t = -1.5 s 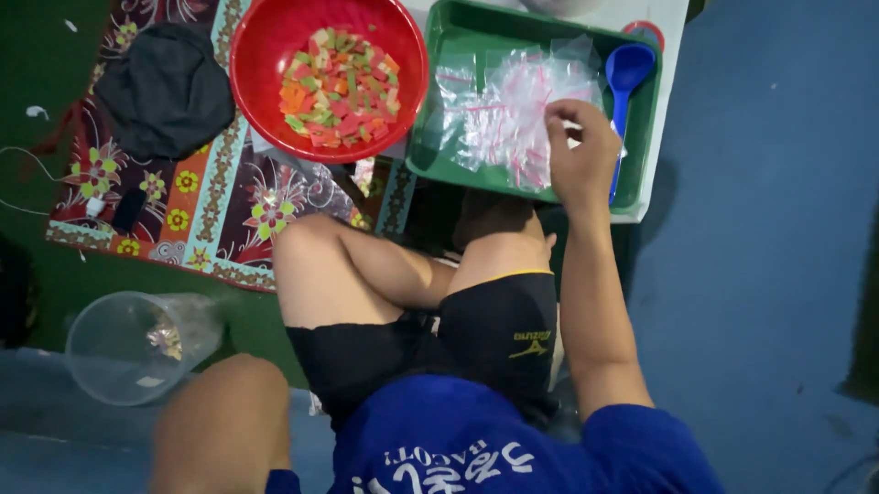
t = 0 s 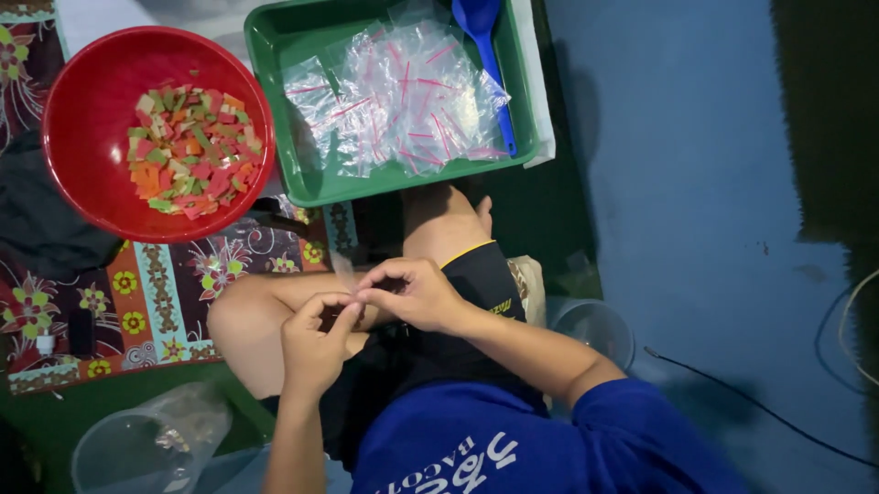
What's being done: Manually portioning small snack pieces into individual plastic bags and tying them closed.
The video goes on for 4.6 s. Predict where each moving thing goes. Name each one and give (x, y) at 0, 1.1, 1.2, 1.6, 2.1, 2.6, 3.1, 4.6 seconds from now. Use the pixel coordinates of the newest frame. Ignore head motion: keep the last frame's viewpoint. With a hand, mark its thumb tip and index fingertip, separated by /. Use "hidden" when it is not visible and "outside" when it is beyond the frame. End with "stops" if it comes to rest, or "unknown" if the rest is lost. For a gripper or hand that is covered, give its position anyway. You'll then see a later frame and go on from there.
small clear zip bag: (345, 272) (341, 293) (336, 291) (304, 280) (256, 307) (172, 287) (151, 223) (291, 289)
left hand: (359, 307)/(356, 303) (329, 313)/(327, 298) (321, 313)/(317, 300) (286, 302)/(275, 293) (241, 332)/(221, 323) (168, 316)/(137, 310) (146, 238)/(121, 230) (293, 293)/(279, 273)
right hand: (360, 299)/(364, 292) (362, 314)/(345, 275) (365, 295)/(356, 284) (344, 251)/(332, 227) (238, 154)/(211, 137) (245, 161)/(233, 157) (184, 153)/(166, 141) (304, 279)/(304, 273)

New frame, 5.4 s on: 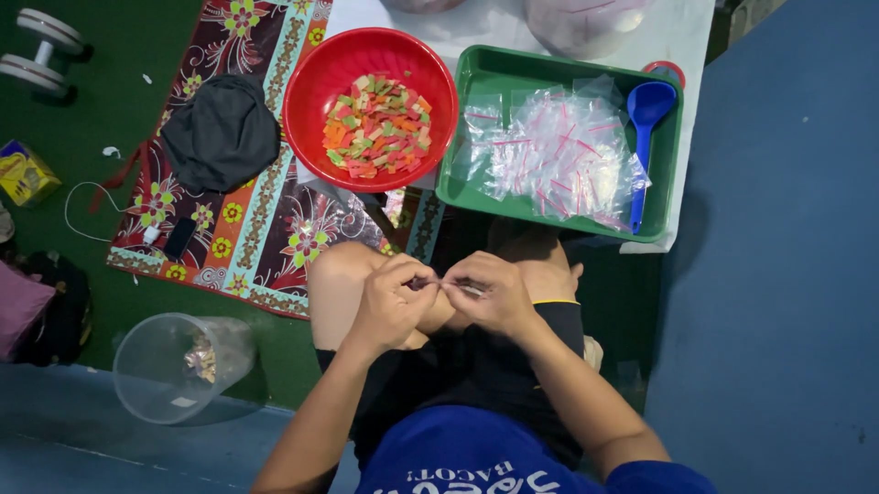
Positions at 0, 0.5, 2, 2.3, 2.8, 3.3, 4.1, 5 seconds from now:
small clear zip bag: hidden hidden hidden (549, 151) (487, 220) (447, 273) (448, 266) (454, 274)
left hand: (437, 288)/(436, 286) (435, 297)/(435, 292) (431, 284)/(418, 272) (432, 287)/(422, 274) (465, 274)/(456, 244) (433, 280)/(441, 274) (420, 285)/(423, 255) (435, 294)/(435, 285)
right hand: (444, 283)/(449, 285) (449, 296)/(452, 297) (535, 172)/(540, 166) (544, 156)/(559, 156) (488, 223)/(516, 200) (448, 286)/(457, 244) (467, 267)/(480, 244) (441, 293)/(454, 285)

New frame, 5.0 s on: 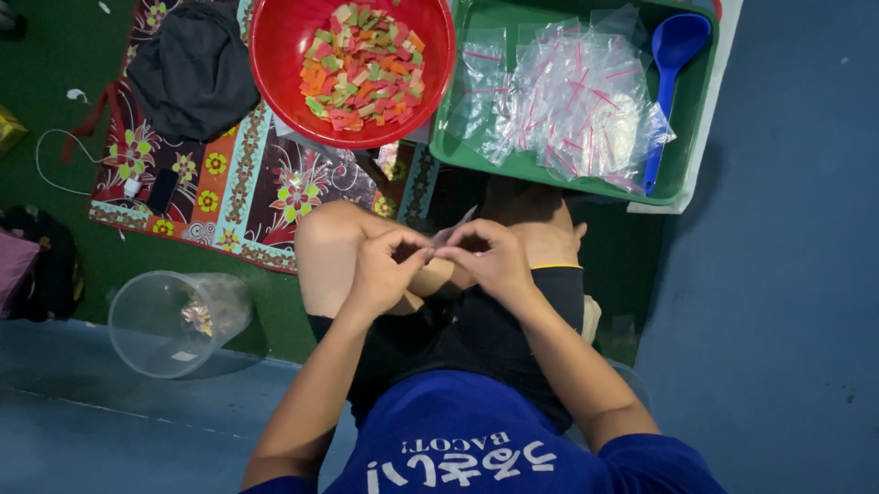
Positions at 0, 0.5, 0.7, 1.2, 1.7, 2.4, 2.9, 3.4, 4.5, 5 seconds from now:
small clear zip bag: (450, 233) (423, 225) (437, 232) (434, 237) (402, 229) (268, 165) (259, 147) (320, 129) (330, 127) (358, 162)
pinch of colorful snack pieces: hidden hidden hidden hidden hidden hidden (347, 108) (359, 95) (324, 117) hidden
left hand: (430, 254)/(430, 246) (436, 261)/(434, 255) (425, 250)/(422, 252) (428, 268)/(429, 252) (392, 241)/(392, 233) (252, 189)/(236, 180) (252, 170)/(244, 159) (303, 141)/(310, 134) (325, 137)/(309, 113) (345, 176)/(344, 167)
right hand: (437, 254)/(450, 246) (439, 253)/(442, 245) (440, 253)/(445, 246) (450, 248)/(450, 243) (427, 239)/(425, 229) (373, 108)/(363, 89) (361, 114)/(350, 100) (369, 103)/(360, 92) (342, 121)/(328, 103) (374, 173)/(373, 163)

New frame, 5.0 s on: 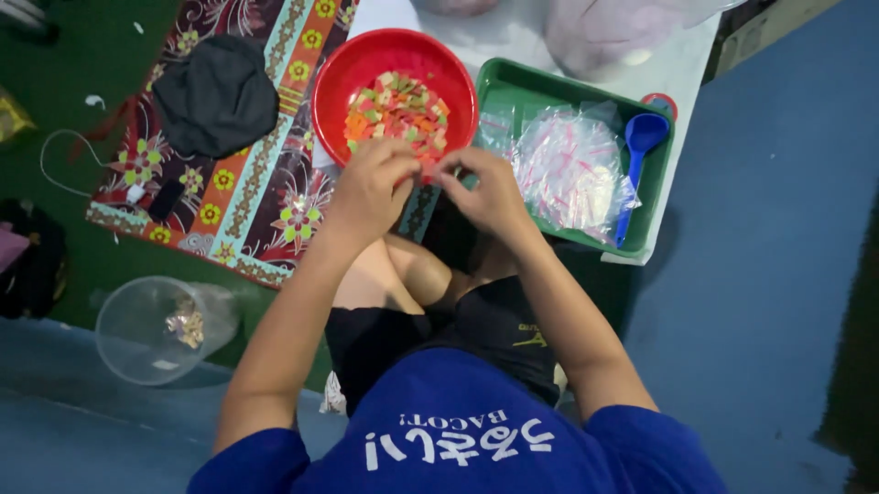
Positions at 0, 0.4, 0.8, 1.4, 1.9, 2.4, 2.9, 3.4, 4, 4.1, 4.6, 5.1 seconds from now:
small clear zip bag: (427, 169) (446, 234) (440, 241) outside hidden hidden hidden hidden hidden hidden hidden hidden
small clear zip bag: hidden hidden hidden hidden hidden hidden (529, 161) (484, 198) (466, 227) (472, 217) (448, 242) (446, 227)
left hand: (415, 179)/(418, 170) (435, 227)/(439, 218) (437, 245)/(437, 240) (436, 260)/(437, 238) (433, 275)/(435, 257) (446, 278)/(450, 258) (439, 268)/(445, 247) (480, 216)/(473, 191) (456, 241)/(451, 218) (451, 237)/(448, 221) (456, 246)/(460, 229) (447, 245)/(448, 237)
right hand: (436, 181)/(438, 173) (451, 227)/(450, 221) (447, 238)/(449, 241) (830, 150)/outside (510, 146)/(521, 124) (516, 179)/(524, 161) (525, 162)/(534, 159) (480, 214)/(496, 193) (481, 222)/(494, 212) (478, 222)/(500, 205) (446, 247)/(457, 235) (455, 244)/(458, 238)

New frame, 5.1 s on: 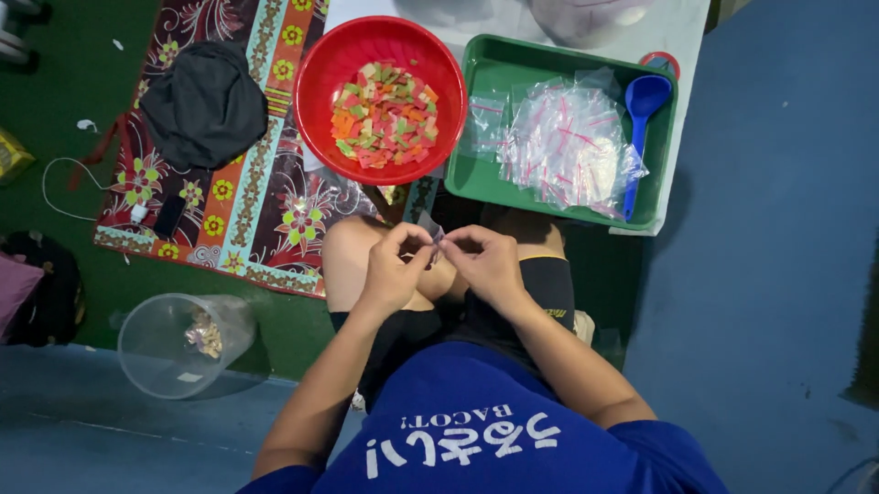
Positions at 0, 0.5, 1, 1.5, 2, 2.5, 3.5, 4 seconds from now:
small clear zip bag: (431, 232) (432, 249) (363, 215) (318, 196) (340, 158) (354, 150) (404, 216) (419, 250)
pinch of colorful snack pieces: hidden hidden hidden hidden (374, 129) (354, 143) hidden hidden
left hand: (433, 251)/(433, 243) (434, 263)/(431, 256) (365, 231)/(360, 219) (316, 211)/(307, 201) (340, 166)/(330, 153) (354, 163)/(342, 146) (386, 223)/(390, 211) (413, 252)/(414, 247)
right hand: (442, 248)/(445, 242) (443, 254)/(446, 250) (410, 166)/(405, 153) (400, 145)/(397, 136) (383, 138)/(378, 135) (371, 149)/(362, 136) (418, 217)/(416, 196) (426, 250)/(427, 247)

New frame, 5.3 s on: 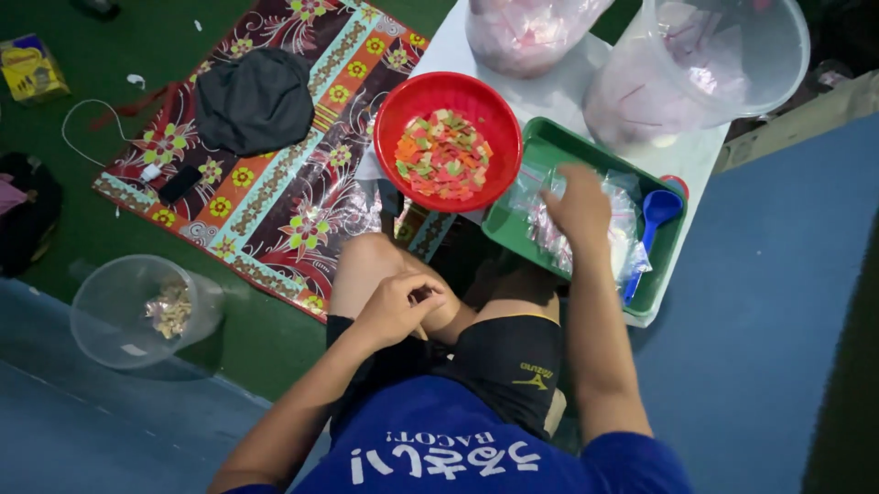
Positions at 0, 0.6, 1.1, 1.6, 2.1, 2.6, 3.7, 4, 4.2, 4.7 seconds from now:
small clear zip bag: hidden (560, 214) (513, 237) (467, 269) (447, 288) (441, 270) (455, 284) (457, 298) (458, 286) (449, 288)
left hand: (444, 300)/(442, 292) (454, 303)/(454, 294) (463, 293)/(455, 258) (448, 283)/(451, 279) (451, 296)/(444, 295) (449, 295)/(442, 289) (446, 307)/(448, 296) (443, 304)/(445, 302) (448, 290)/(449, 286) (449, 288)/(438, 291)
right hand: (542, 191)/(562, 165) (556, 207)/(559, 204) (547, 225)/(551, 222) (478, 267)/(489, 257) (452, 286)/(453, 284) (439, 294)/(452, 284) (460, 295)/(462, 290) (466, 299)/(464, 293) (454, 307)/(461, 273) (453, 291)/(453, 274)

